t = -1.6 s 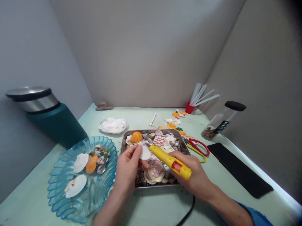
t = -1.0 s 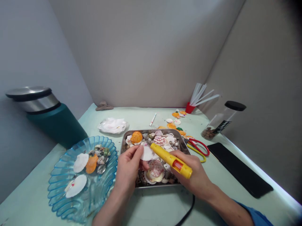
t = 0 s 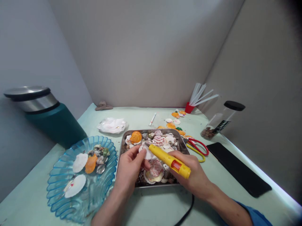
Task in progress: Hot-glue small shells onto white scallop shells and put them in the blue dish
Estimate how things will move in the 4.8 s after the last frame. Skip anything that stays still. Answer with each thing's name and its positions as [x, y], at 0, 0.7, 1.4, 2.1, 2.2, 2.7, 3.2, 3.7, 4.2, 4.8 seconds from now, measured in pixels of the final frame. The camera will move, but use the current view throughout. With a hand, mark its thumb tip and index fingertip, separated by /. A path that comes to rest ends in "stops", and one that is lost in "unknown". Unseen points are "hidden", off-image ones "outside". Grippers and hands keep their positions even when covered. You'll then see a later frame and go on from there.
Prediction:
yellow hot glue gun: [169, 161] [169, 161] [170, 158] [170, 158] [171, 157] [169, 156] [172, 155] [163, 156] [165, 154] [166, 155]
white scallop shell with pink marks: [147, 153] [148, 154] [146, 151] [146, 149] [145, 148] [145, 150] [144, 147] stops
left hand: [149, 148]/[149, 147] [151, 150]/[146, 150] [147, 148]/[141, 149] [149, 144]/[147, 148] [147, 144]/[144, 148] [145, 147]/[144, 150] [143, 143]/[143, 148] stops
right hand: [171, 167]/[167, 164] [171, 167]/[167, 164] [171, 163]/[168, 161] [170, 162]/[168, 160] [171, 163]/[168, 161] [170, 163]/[168, 161] [170, 161]/[168, 158] [165, 161]/[162, 158] stops

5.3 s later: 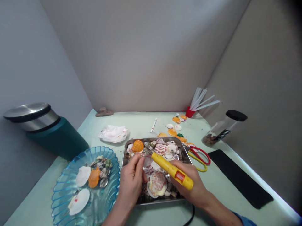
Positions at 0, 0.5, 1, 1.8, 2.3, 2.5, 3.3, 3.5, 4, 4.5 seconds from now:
left hand: [145, 159]/[147, 161] [144, 158]/[145, 167] [145, 157]/[146, 167] [141, 156]/[143, 165] [144, 157]/[145, 166] [144, 158]/[145, 167] [145, 158]/[146, 166] [146, 158]/[147, 167] [145, 158]/[145, 167] [142, 156]/[143, 161]

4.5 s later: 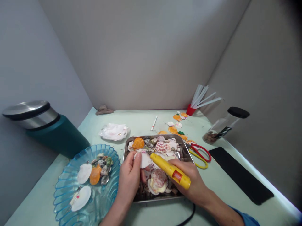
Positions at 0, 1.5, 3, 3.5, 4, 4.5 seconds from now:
left hand: [142, 153]/[143, 159] [145, 156]/[146, 164] [144, 154]/[143, 163] [141, 154]/[142, 162] [143, 155]/[142, 164] [146, 157]/[146, 167]

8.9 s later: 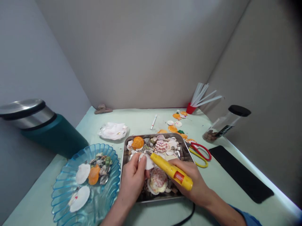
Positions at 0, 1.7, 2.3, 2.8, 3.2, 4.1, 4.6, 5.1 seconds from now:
yellow hot glue gun: [170, 171] [174, 167] [163, 166] [158, 168] stops
white scallop shell with pink marks: [147, 162] hidden [140, 155] [147, 160] [148, 163] [144, 171] stops
right hand: [170, 175]/[168, 171] [172, 171]/[169, 167] [169, 169]/[168, 159] [159, 151]/[158, 154] [157, 153]/[160, 162] [152, 162]/[154, 170] stops

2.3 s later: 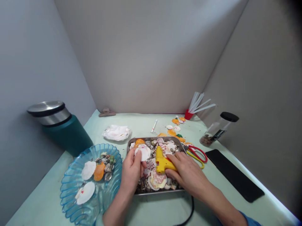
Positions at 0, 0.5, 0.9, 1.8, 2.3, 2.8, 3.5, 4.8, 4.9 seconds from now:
white scallop shell with pink marks: [143, 153] [149, 157] [150, 159] [147, 166] [147, 166] [148, 166] [148, 167] [150, 162] [150, 162]
left hand: [143, 150]/[143, 155] [148, 153]/[148, 159] [148, 153]/[148, 160] [141, 152]/[143, 161] [140, 153]/[141, 164] [140, 153]/[141, 164] [142, 152]/[142, 164] [149, 157]/[151, 164] [150, 157]/[151, 165]
right hand: [169, 168]/[168, 159] [160, 149]/[159, 153] [158, 150]/[161, 158] [155, 158]/[156, 165] [155, 159]/[155, 165] [155, 158]/[157, 166] [155, 158]/[158, 166] [157, 157]/[153, 154] [157, 157]/[154, 155]

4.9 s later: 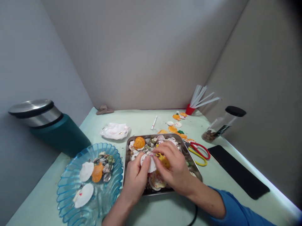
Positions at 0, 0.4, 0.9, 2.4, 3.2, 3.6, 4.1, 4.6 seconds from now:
left hand: [149, 157]/[151, 165] [150, 158]/[150, 166] [151, 158]/[151, 168] [144, 152]/[149, 160] [142, 152]/[144, 161] [145, 152]/[147, 158] [150, 156]/[152, 155] [152, 159]/[155, 159]
right hand: [157, 157]/[154, 155] [157, 157]/[155, 157] [157, 156]/[155, 157] [157, 154]/[158, 161] [153, 159]/[155, 166] [156, 154]/[159, 164] [157, 153]/[154, 150] [158, 156]/[153, 153]

